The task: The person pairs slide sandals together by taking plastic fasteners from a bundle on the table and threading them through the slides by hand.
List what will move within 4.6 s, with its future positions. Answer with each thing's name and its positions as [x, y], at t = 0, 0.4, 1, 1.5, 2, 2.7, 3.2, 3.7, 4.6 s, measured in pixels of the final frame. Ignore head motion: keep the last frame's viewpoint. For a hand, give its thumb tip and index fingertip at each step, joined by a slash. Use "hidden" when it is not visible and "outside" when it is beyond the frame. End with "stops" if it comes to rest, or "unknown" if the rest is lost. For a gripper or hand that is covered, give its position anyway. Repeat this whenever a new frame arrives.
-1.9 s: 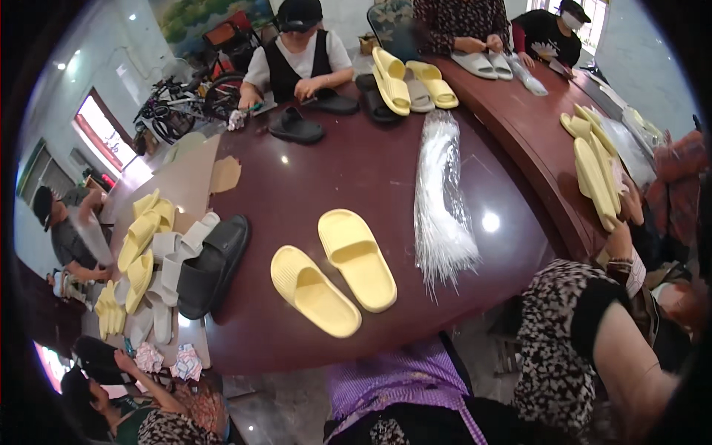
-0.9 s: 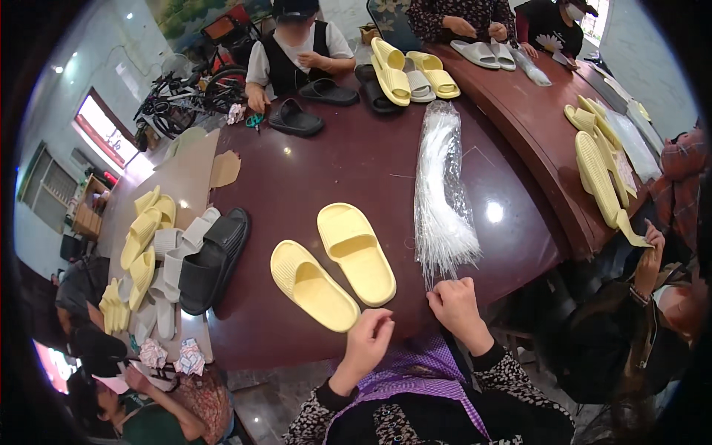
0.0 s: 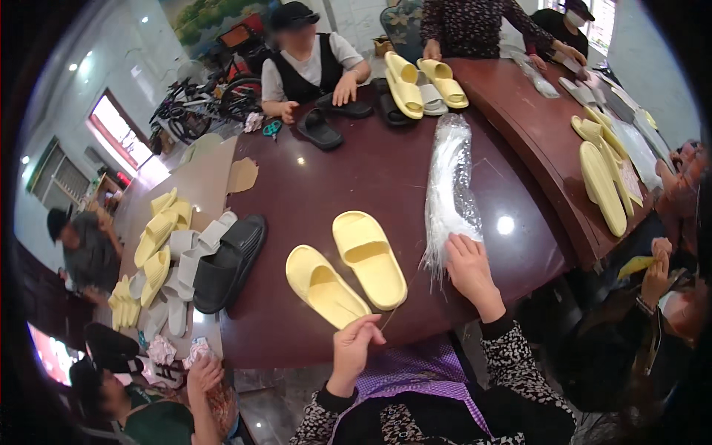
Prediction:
yellow slide sandal: [369, 259] [369, 259] [369, 259] [369, 259] [369, 259] [369, 259] [369, 259] [369, 259] [368, 281]
thin clear plastic fastener: [384, 320] [374, 322] [357, 323] [369, 312] [401, 321] [366, 272] [358, 236] [366, 232] [318, 243]
left hand: [371, 323]/[378, 318] [253, 340]/[262, 331] [344, 313]/[353, 304] [362, 309]/[366, 299] [400, 332]/[409, 328] [368, 300]/[367, 303] [363, 289]/[363, 291] [377, 288]/[376, 287] [340, 278]/[339, 274]
right hand: [447, 263]/[447, 248] [450, 252]/[449, 236] [365, 332]/[363, 329] [373, 323]/[375, 318] [392, 305]/[395, 299] [373, 258]/[375, 252] [363, 206]/[368, 204] [365, 202]/[368, 201] [314, 233]/[315, 230]

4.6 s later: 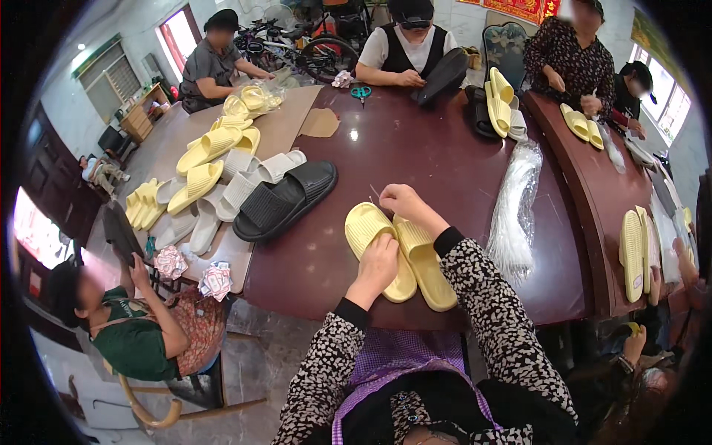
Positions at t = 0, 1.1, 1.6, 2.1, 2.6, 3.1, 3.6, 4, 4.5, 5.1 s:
yellow slide sandal: [377, 249] [405, 283] [408, 283] [410, 282] [411, 281] [411, 283] [409, 282] [409, 283] [402, 277] [477, 239]
yellow slide sandal: [425, 261] [448, 286] [452, 285] [451, 283] [451, 284] [449, 285] [449, 285] [448, 283] [448, 272] [520, 227]
thin clear plastic fastener: [384, 211] [416, 227] [432, 227] [426, 224] [425, 226] [424, 232] [425, 232] [431, 225] [426, 224] hidden
left hand: [394, 251]/[395, 247] [408, 245]/[408, 234] [426, 237]/[426, 236] [415, 226]/[418, 228] [417, 224]/[420, 226] [416, 228]/[420, 231] [419, 230]/[421, 233] [423, 229]/[426, 228] [246, 274]/[232, 265] [244, 282]/[242, 278]
right hand: [382, 201]/[382, 199] [423, 227]/[421, 226] [436, 227]/[434, 224] [434, 228]/[432, 226] [434, 230]/[430, 227] [432, 234]/[428, 233] [431, 234]/[428, 233] [441, 228]/[438, 225] [427, 281]/[434, 279] [501, 236]/[500, 242]

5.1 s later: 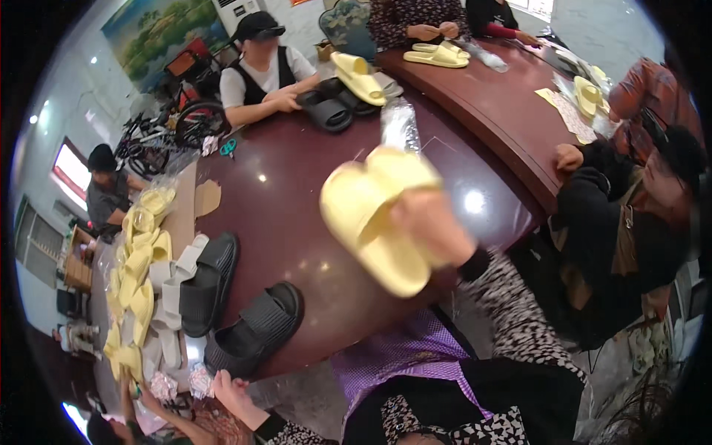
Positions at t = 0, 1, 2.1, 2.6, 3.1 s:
yellow slide sandal: [370, 230] [516, 98] [516, 98] hidden hidden
yellow slide sandal: [409, 191] [535, 133] [535, 133] hidden hidden
black slide sandal: [238, 345] [284, 320] [303, 278] stops
black slide sandal: [267, 317] [355, 261] [356, 267] stops
left hand: [222, 369]/[220, 366] [248, 345]/[242, 338] [358, 307]/[359, 299] [383, 309]/[384, 301] [383, 309]/[384, 300]
right hand: [399, 210]/[402, 215] [386, 227]/[382, 228] [413, 258]/[419, 256] [406, 247]/[412, 243] [423, 245]/[425, 241]

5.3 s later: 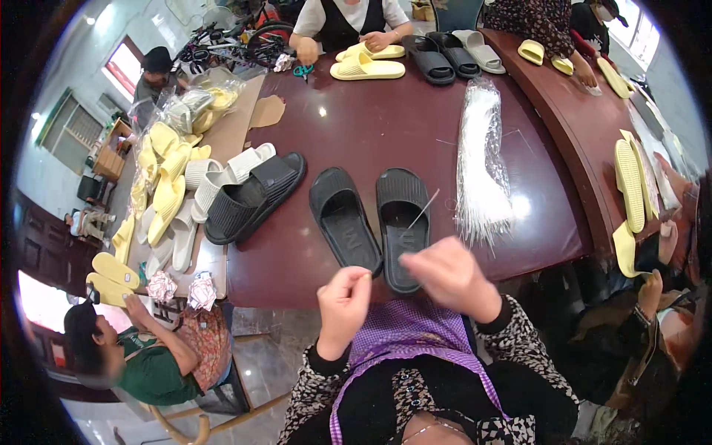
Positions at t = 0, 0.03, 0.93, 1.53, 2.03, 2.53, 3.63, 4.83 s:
black slide sandal: [345, 221] [345, 221] [345, 221] [345, 221] [345, 221] [341, 215] [345, 215] [369, 261]
black slide sandal: [403, 228] [403, 228] [403, 228] [403, 228] [403, 228] [402, 230] [395, 216] [410, 253]
thin clear plastic fastener: [407, 231] [408, 237] [406, 291] [389, 228] [404, 196] [390, 176] [368, 161] [377, 181]
left hand: [358, 278]/[359, 274] [368, 279]/[369, 274] [380, 303]/[379, 300] [375, 240]/[375, 240] [379, 225]/[376, 227] [371, 219]/[368, 219] [369, 218]/[368, 205] [371, 187]/[378, 185]
right hand: [433, 257]/[427, 245] [421, 268]/[415, 258] [423, 289]/[424, 286] [407, 230]/[406, 227] [428, 169]/[434, 169] [389, 155]/[394, 152] [364, 140]/[366, 144] [387, 178]/[384, 179]

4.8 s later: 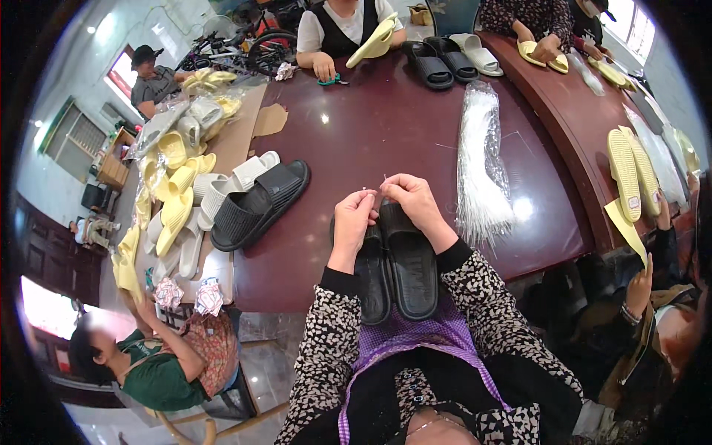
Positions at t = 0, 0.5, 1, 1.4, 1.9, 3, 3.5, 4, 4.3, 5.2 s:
black slide sandal: [370, 267] [371, 267] [374, 267] [375, 267] [378, 268] [373, 268] [356, 261] [370, 251] [474, 159] [553, 101]
black slide sandal: [409, 259] [411, 261] [411, 261] [411, 261] [412, 261] [411, 260] [407, 251] [418, 240] [528, 168] [561, 128]
yellow ribbed slide sandal: hidden hidden hidden hidden [246, 277] [246, 277] [246, 277] [248, 277] [249, 281] [318, 252]
yellow ribbed slide sandal: hidden hidden hidden hidden [286, 255] [286, 255] [286, 255] [286, 255] [286, 255] [368, 228]
left hand: [371, 195]/[378, 193] [378, 197]/[380, 194] [372, 194]/[375, 196] [370, 194]/[371, 195] [372, 199]/[370, 199] [373, 201]/[375, 197] [243, 276]/[233, 268] [228, 292]/[230, 289] [233, 297]/[233, 295] [297, 275]/[298, 270]
right hand: [386, 186]/[383, 187] [383, 191]/[380, 188] [382, 192]/[381, 189] [383, 200]/[385, 201] [383, 201]/[386, 202] [384, 198]/[385, 198] [397, 260]/[403, 251] [387, 234]/[403, 240] [515, 144]/[520, 151] [414, 226]/[407, 226]

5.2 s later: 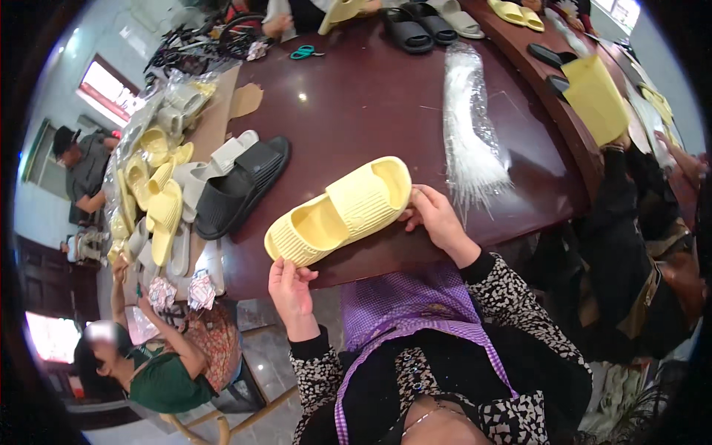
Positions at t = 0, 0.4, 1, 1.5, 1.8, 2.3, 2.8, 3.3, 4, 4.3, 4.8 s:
yellow ribbed slide sandal: [308, 231] [307, 227] [286, 249] [336, 199] stops
yellow ribbed slide sandal: [359, 200] [369, 196] [407, 181] [388, 186] stops
thin clear plastic fastener: hidden hidden hidden hidden hidden [451, 221] [447, 212] [360, 258] [368, 260] [389, 266] [396, 256]
left hand: [289, 259]/[290, 253] [286, 255]/[287, 249] [233, 260]/[234, 254] [308, 208]/[308, 197] [370, 224]/[371, 214] [432, 229]/[436, 220] [438, 220]/[440, 217] [338, 251]/[338, 246] [357, 265]/[361, 263] [376, 269]/[383, 270] [361, 281]/[362, 278]
right hand: [409, 194]/[401, 195] [415, 190]/[410, 192] [451, 148]/[445, 150] [456, 195]/[459, 190] [457, 211]/[463, 209] [458, 230]/[463, 232] [469, 215]/[467, 220] [468, 183]/[468, 162] [394, 262]/[378, 252] [403, 254]/[392, 246] [426, 214]/[423, 210]

